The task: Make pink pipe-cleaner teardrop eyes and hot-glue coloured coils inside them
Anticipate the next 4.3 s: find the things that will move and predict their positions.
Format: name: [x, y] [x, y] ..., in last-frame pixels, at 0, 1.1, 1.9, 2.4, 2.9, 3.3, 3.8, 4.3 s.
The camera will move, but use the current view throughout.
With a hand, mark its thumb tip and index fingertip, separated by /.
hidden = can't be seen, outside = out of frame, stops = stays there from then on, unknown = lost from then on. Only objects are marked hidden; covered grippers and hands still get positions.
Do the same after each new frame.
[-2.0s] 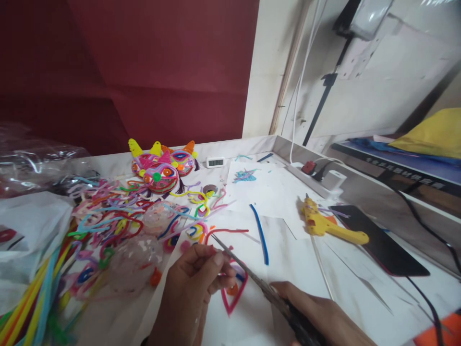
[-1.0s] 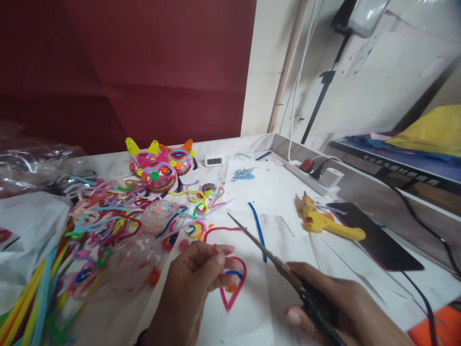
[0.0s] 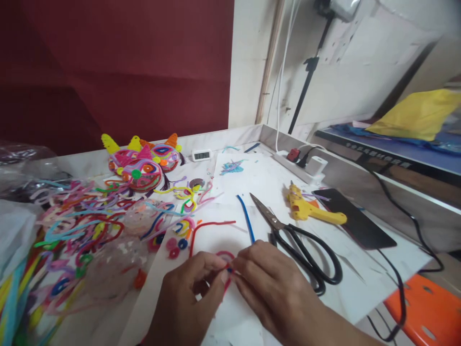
short pinkish-red pipe-cleaner piece: [230, 268] [233, 275] [233, 274] [234, 278] [234, 273] [235, 275] [218, 263] [227, 269]
left hand: [227, 274]/[228, 274] [219, 286]/[228, 273] [222, 281]/[227, 273] [224, 283]/[228, 276] [225, 271]/[230, 294] [231, 275]/[224, 302] [217, 262]/[214, 280] [222, 266]/[217, 283]
right hand: [240, 275]/[231, 275] [239, 282]/[237, 293] [241, 279]/[241, 297] [242, 282]/[252, 304] [241, 275]/[245, 295] [242, 279]/[244, 293] [260, 271]/[255, 282] [233, 268]/[234, 281]

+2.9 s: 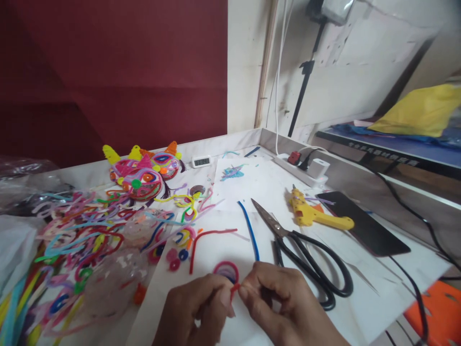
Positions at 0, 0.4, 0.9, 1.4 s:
short pinkish-red pipe-cleaner piece: [235, 287] [236, 290] [220, 276] [228, 282]
left hand: [226, 287]/[232, 311] [232, 290]/[226, 321] [218, 274]/[216, 294] [223, 279]/[218, 299]
right hand: [243, 290]/[248, 312] [244, 295]/[246, 311] [263, 285]/[258, 297] [234, 282]/[236, 295]

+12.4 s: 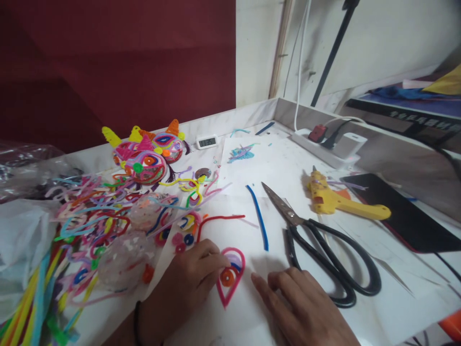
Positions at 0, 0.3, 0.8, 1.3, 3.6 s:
right hand: [275, 298]/[254, 277] [265, 293]/[244, 276] [252, 293]/[237, 276] [277, 295]/[253, 266] [324, 242]/[310, 235]

